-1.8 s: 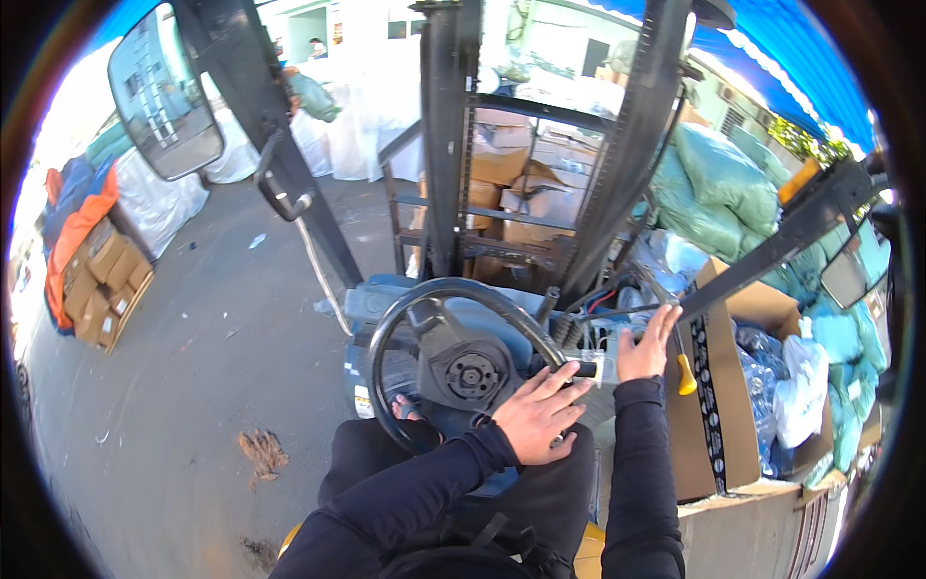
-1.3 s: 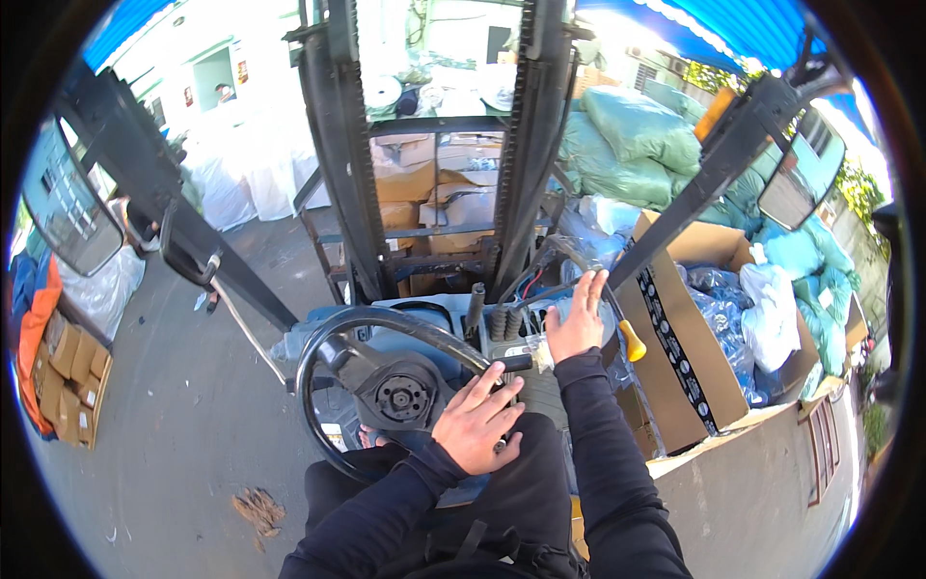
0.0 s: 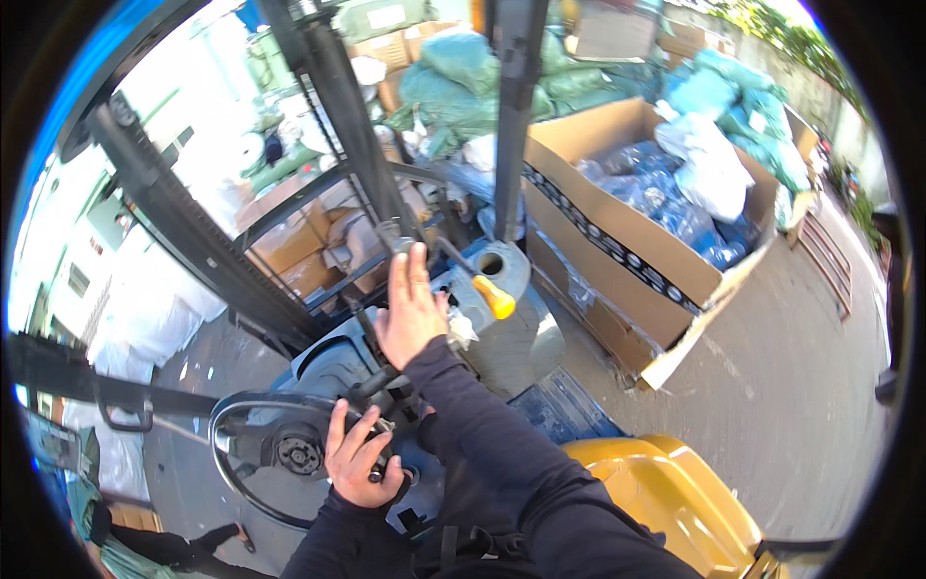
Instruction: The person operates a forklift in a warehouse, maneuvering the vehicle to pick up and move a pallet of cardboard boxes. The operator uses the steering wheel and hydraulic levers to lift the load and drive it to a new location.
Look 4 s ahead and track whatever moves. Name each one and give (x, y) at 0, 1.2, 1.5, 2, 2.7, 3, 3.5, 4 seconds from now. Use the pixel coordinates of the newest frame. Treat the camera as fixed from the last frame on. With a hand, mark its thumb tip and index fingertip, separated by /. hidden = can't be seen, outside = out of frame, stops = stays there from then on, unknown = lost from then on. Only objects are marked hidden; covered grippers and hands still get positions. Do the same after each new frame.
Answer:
hydraulic lever with dark grip: (412, 268) (463, 342) (422, 310) (413, 292) (418, 303) (422, 304) (439, 322) (468, 374)
hydraulic lever with yellow grip: (493, 298) (470, 271) (455, 241) (466, 241) (470, 249) (467, 252) (464, 268) (481, 320)
left hand: (393, 458)/(385, 437) (424, 412)/(399, 369) (416, 425)/(388, 375) (394, 420)/(375, 373) (405, 426)/(381, 379) (412, 429)/(387, 383) (414, 417)/(386, 376) (427, 428)/(395, 383)
right hand: (385, 313)/(405, 256) (462, 355)/(473, 341) (424, 325)/(436, 310) (415, 331)/(425, 312) (419, 332)/(435, 320) (425, 333)/(440, 320) (442, 345)/(455, 333) (461, 382)/(470, 365)

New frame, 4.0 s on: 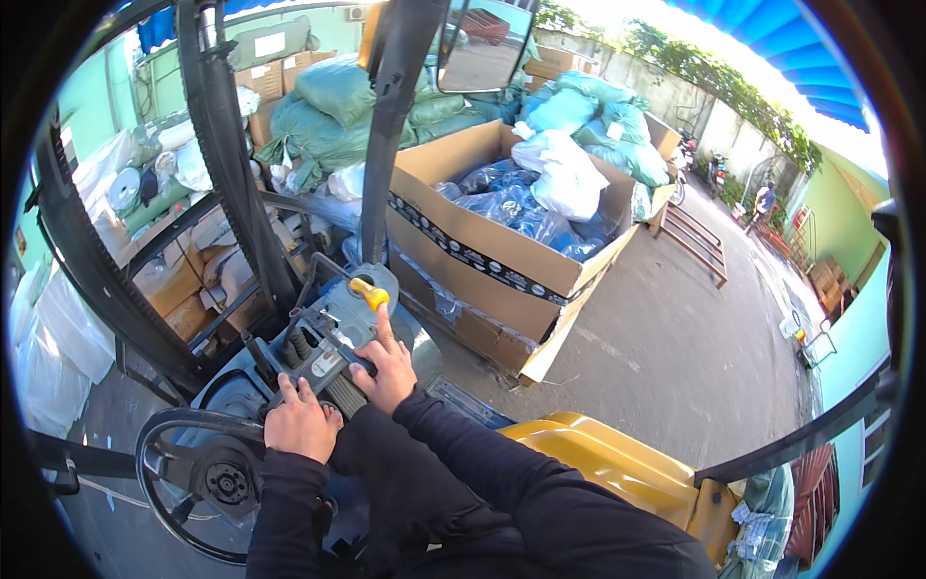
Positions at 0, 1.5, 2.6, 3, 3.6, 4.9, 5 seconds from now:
black steering wheel: (224, 485) (266, 436) (246, 463) (250, 462) (249, 488) outside outside
hydraulic lever with dark grip: (359, 362) (356, 275) (364, 273) (354, 287) (376, 311) (527, 402) (557, 409)
hydraulic lever with yellow grip: (370, 294) (277, 321) stops
left hand: (334, 418)/(296, 381) (372, 387)/(352, 370) (393, 432)/(376, 420) (357, 405)/(346, 389) (184, 525)/(169, 500) (560, 551)/(561, 548) (590, 556)/(591, 554)
right hand: (355, 370)/(359, 354) (378, 276)/(381, 271) (383, 275)/(385, 272) (370, 294)/(376, 279) (370, 317)/(372, 299) (524, 406)/(521, 383) (549, 418)/(547, 394)

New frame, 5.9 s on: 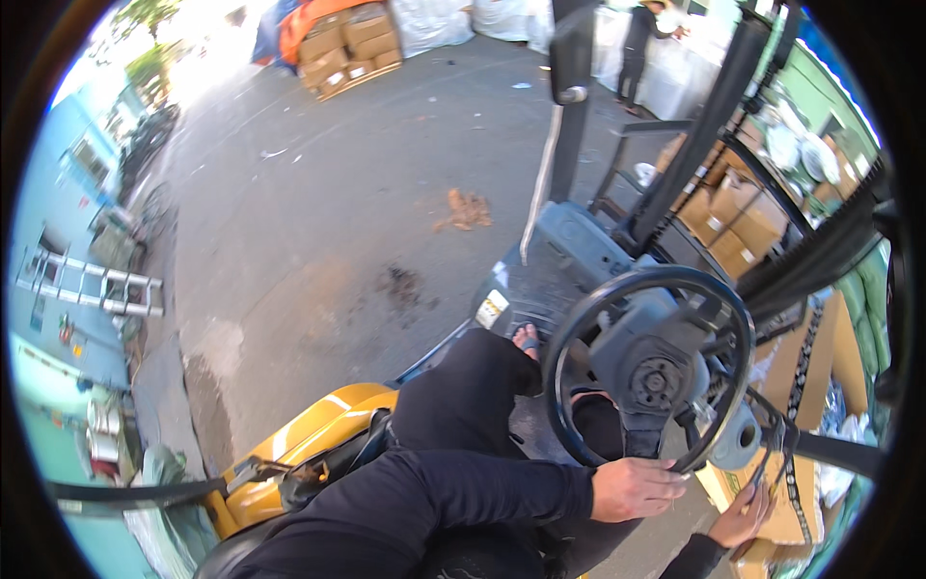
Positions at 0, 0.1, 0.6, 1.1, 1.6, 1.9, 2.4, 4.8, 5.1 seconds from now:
black steering wheel: (651, 376) (631, 396) (523, 500) (529, 507) (548, 515) (526, 506) (545, 459) (550, 505) (545, 480)
hydraulic lever with dark grip: (755, 478) (738, 494) (660, 562) (635, 575) outside outside (681, 559) outside outside
left hand: (643, 510)/(655, 500) (590, 511)/(600, 503) (459, 432)/(482, 412) (477, 412)/(516, 381) outside/(648, 576) (459, 486)/(477, 483) (429, 470)/(456, 472) outside (538, 568)/(560, 567)
right hand: (751, 489)/(760, 486) (731, 510)/(741, 508) outside outside outside outside (663, 573)/(668, 566) unknown

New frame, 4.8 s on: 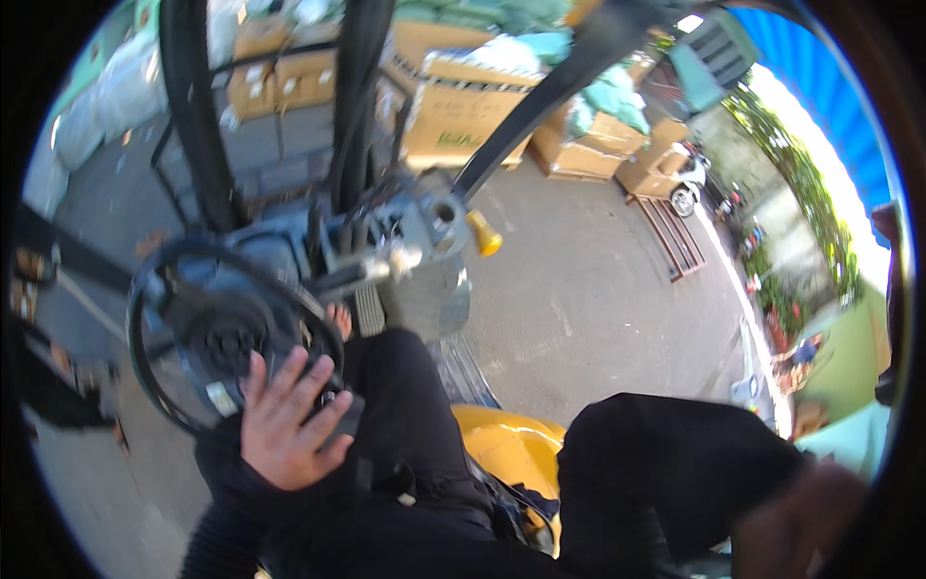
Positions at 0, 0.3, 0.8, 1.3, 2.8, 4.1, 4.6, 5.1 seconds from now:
black steering wheel: (234, 340) (228, 340) (233, 310) (232, 337) (251, 331) (296, 296) (289, 299) (279, 301)
hydraulic lever with dark grip: (412, 239) (412, 239) (412, 239) (412, 239) hidden (482, 231) stops
left hand: (336, 434)/(339, 397) (362, 380)/(365, 359) (347, 376)/(345, 360) (364, 378)/(363, 374) (345, 345)/(345, 341) (430, 344)/(426, 333) (424, 347)/(419, 338) (418, 324)/(419, 304)
right hand: (790, 543)/(830, 522) (451, 232)/(464, 210) (89, 401)/(88, 363) outside (399, 223)/(420, 217) (494, 250)/(509, 218) (460, 277)/(490, 250) (452, 269)/(440, 262)

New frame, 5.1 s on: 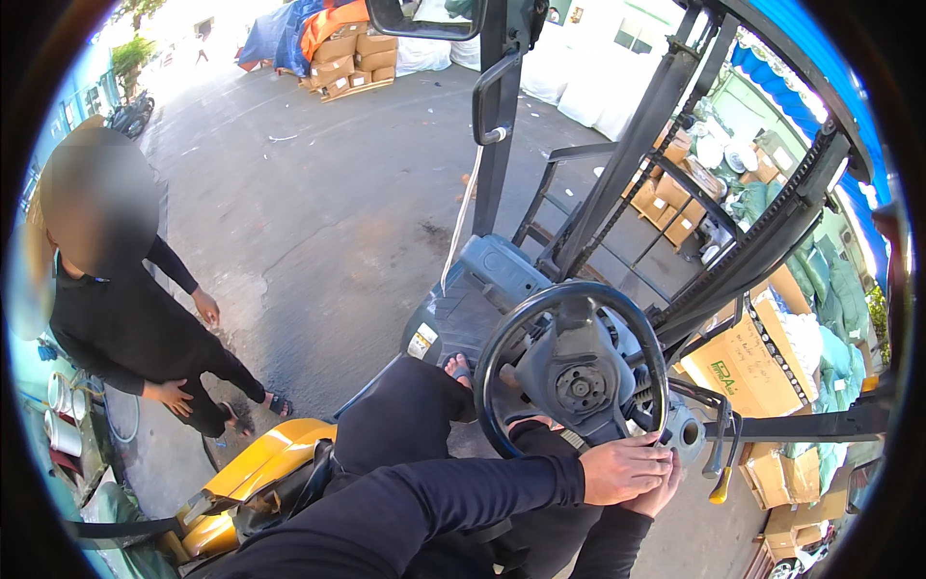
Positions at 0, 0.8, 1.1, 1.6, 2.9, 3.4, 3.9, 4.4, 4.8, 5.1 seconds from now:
black steering wheel: (574, 379) (592, 387) (579, 383) (573, 378) (601, 333) (628, 309) (653, 290) (661, 271) (669, 252) (677, 232)
hydraulic lever with dark grip: (715, 456) (724, 428) (722, 431) (709, 442) (714, 392) (725, 358) (732, 330) (724, 317) (727, 280) (723, 248)
left hand: (644, 487)/(659, 477) (662, 324)/(683, 301) (573, 307)/(584, 290) (497, 421)/(515, 418) (562, 406)/(577, 399) (696, 352)/(702, 347) (716, 288)/(717, 287) (705, 318)/(710, 312) (647, 284)/(652, 270) (666, 186)/(669, 177)
right hand: (671, 459)/(665, 444) (717, 434)/(729, 433) (718, 438)/(730, 437) (702, 448)/(712, 447) (707, 395)/(718, 394) (719, 360)/(728, 359) (727, 330)/(733, 330) (720, 324)/(727, 320) (725, 288)/(731, 283) (719, 248)/(724, 247)

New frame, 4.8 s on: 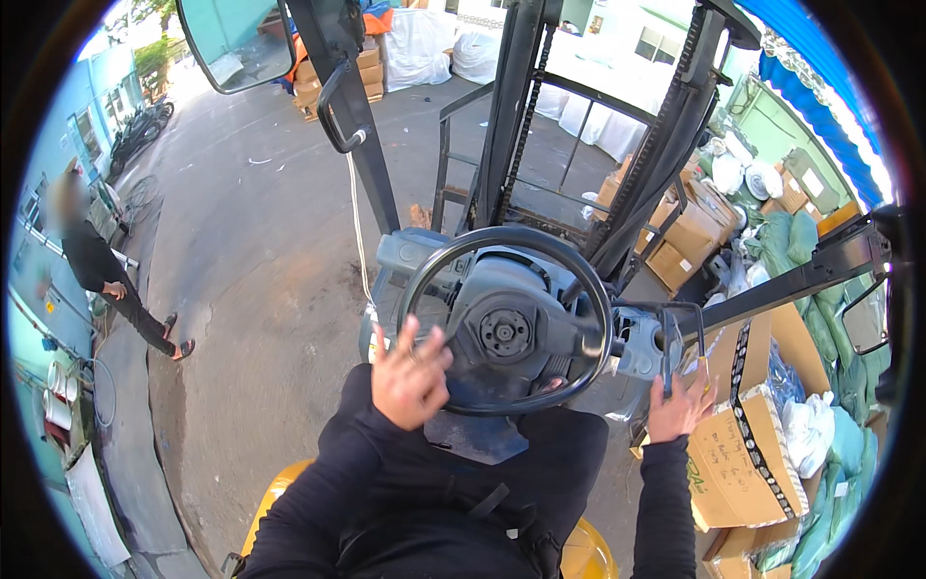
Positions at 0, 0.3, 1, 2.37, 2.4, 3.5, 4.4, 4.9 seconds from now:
black steering wheel: (503, 326) (546, 286) (571, 193) (536, 94) (535, 93) (510, 74) stops
hydraulic lever with dark grip: (667, 369) (683, 309) (658, 215) (595, 116) (593, 115) (560, 85) stops
left hand: (435, 377)/(447, 357) (531, 204)/(538, 188) (535, 155)/(537, 143) (533, 76)/(535, 70) (540, 75)/(541, 70) (533, 79)/(541, 73) (496, 69)/(500, 63) (522, 67)/(525, 61)
right hand: (660, 383)/(677, 374) (676, 308)/(687, 305) (653, 213)/(661, 211) (591, 113)/(597, 113) (590, 112)/(595, 112) (544, 85)/(546, 84) (565, 95)/(571, 99) (564, 96)/(569, 99)

